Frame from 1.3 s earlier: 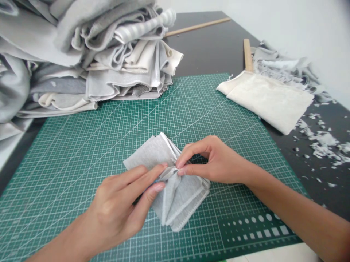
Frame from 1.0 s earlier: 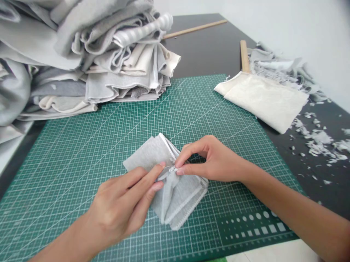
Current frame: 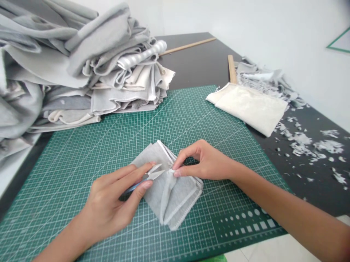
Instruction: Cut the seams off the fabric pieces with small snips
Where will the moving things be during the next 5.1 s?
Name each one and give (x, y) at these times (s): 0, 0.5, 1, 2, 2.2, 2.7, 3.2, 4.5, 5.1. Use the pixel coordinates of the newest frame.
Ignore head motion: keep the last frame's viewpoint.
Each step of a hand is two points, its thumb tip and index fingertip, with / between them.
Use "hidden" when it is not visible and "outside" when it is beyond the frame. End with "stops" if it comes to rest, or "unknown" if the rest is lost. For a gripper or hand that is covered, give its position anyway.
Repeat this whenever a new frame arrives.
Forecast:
small blue-handled metal snips: (145, 179) (155, 167) (153, 171) (316, 102) (306, 94) (141, 138) (131, 159) (138, 156) (137, 158)
folded grey fabric piece: (168, 185) (169, 187) (172, 188) (189, 206) (193, 210) (169, 192) (165, 190) stops
left hand: (147, 183)/(155, 166) (175, 179)/(174, 168) (169, 173)/(164, 183) (315, 110)/(310, 110) (325, 103)/(288, 111) (157, 137)/(162, 129) (140, 157)/(150, 147) (137, 160)/(150, 148) (136, 161)/(149, 149)

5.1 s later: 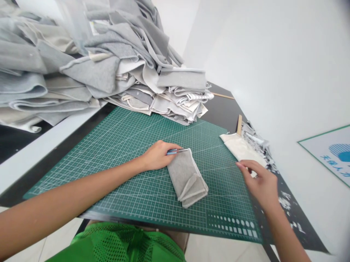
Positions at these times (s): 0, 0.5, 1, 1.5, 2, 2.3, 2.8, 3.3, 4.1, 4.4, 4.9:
small blue-handled metal snips: (176, 151) (176, 152) (177, 152) (177, 153) (177, 153) (177, 153) (177, 152) (170, 138) (167, 133) (168, 135) (167, 136)
folded grey fabric piece: (187, 178) (187, 178) (187, 178) (186, 177) (186, 177) (186, 177) (186, 177) (186, 177) (185, 179) (183, 178) (181, 170)
left hand: (177, 153)/(185, 150) (176, 153)/(185, 150) (176, 153)/(184, 150) (175, 154)/(184, 150) (176, 154)/(184, 151) (175, 154)/(185, 151) (176, 153)/(185, 150) (177, 139)/(179, 138) (175, 135)/(175, 132) stops
right hand: (239, 166)/(238, 167) (277, 193)/(272, 187) (221, 171)/(217, 167) (194, 169)/(192, 170) (210, 164)/(208, 167) (265, 180)/(264, 179) (280, 192)/(279, 186) (235, 171)/(231, 159) (179, 163)/(177, 149) (180, 156)/(180, 150) (187, 152)/(188, 144)

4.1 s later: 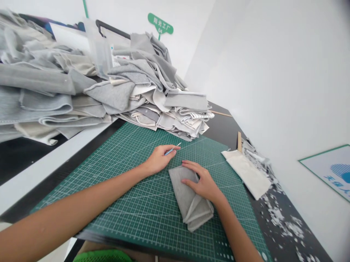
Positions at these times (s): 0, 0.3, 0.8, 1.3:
folded grey fabric piece: (190, 198) (188, 197) (185, 187) (187, 176)
right hand: (183, 180)/(181, 166) (185, 173)/(184, 166) (191, 169)/(191, 160) (190, 173)/(187, 167)

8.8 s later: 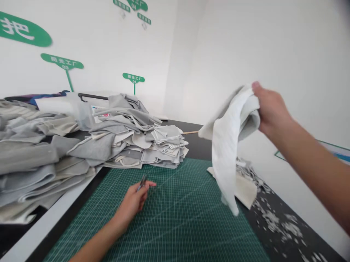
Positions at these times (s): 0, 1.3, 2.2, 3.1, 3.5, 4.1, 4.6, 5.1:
small blue-handled metal snips: (142, 184) (149, 192) (150, 189) (152, 195) (146, 187) (138, 203) (138, 217) (143, 226)
long white and grey fabric piece: hidden (206, 174) (198, 204) (193, 211) (193, 193) (190, 188) (173, 187) (169, 191)
left hand: (150, 181)/(152, 187) (159, 190)/(161, 185) (159, 190)/(160, 187) (161, 197)/(162, 191) (154, 189)/(156, 184) (145, 202)/(154, 201) (141, 221)/(153, 212) (142, 233)/(155, 217)

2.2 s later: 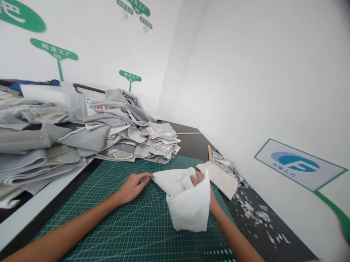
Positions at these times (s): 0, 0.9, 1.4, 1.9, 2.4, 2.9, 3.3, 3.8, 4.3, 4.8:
small blue-handled metal snips: (143, 180) (145, 185) (139, 177) (132, 190) (132, 200) (136, 208) (136, 211) (137, 213) stops
long white and grey fabric piece: (187, 195) (183, 197) (183, 182) (181, 177) (166, 175) (162, 179) stops
left hand: (152, 180)/(153, 178) (153, 187)/(154, 182) (148, 179)/(149, 176) (139, 189)/(146, 190) (135, 203)/(147, 197) (136, 213)/(148, 201) (139, 213)/(149, 201) (138, 215)/(148, 204) (138, 220)/(147, 205) (138, 219)/(146, 206)
right hand: (191, 177)/(191, 175) (171, 260)/(159, 244) (169, 215)/(156, 204) (133, 242)/(131, 238) (146, 221)/(143, 212) (148, 217)/(146, 206) (147, 219)/(145, 205) (146, 220)/(144, 209) (146, 216)/(144, 211) (147, 215)/(144, 213)

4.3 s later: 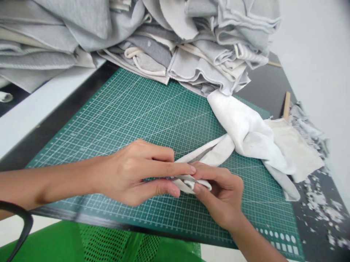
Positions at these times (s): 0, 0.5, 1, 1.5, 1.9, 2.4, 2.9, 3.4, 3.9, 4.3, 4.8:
long white and grey fabric piece: (240, 138) (240, 139) (242, 139) (245, 141) (244, 142) (246, 142) (246, 142) (249, 143) (247, 144) (249, 144) (245, 143)
left hand: (176, 192)/(194, 171) (175, 188)/(191, 172) (173, 191)/(191, 173) (171, 193)/(190, 175) (171, 192)/(189, 177) (172, 194)/(188, 174) (171, 190)/(188, 174) (173, 197)/(189, 175) (172, 193)/(188, 174) (172, 188)/(186, 168) (174, 189)/(189, 173)
right hand: (189, 186)/(187, 181) (190, 186)/(187, 181) (191, 185)/(186, 182) (192, 186)/(186, 185) (191, 185)/(186, 190) (190, 185)/(183, 186) (191, 184)/(184, 185) (190, 184)/(183, 182) (191, 181)/(185, 181) (194, 184)/(190, 186) (193, 183)/(187, 183)

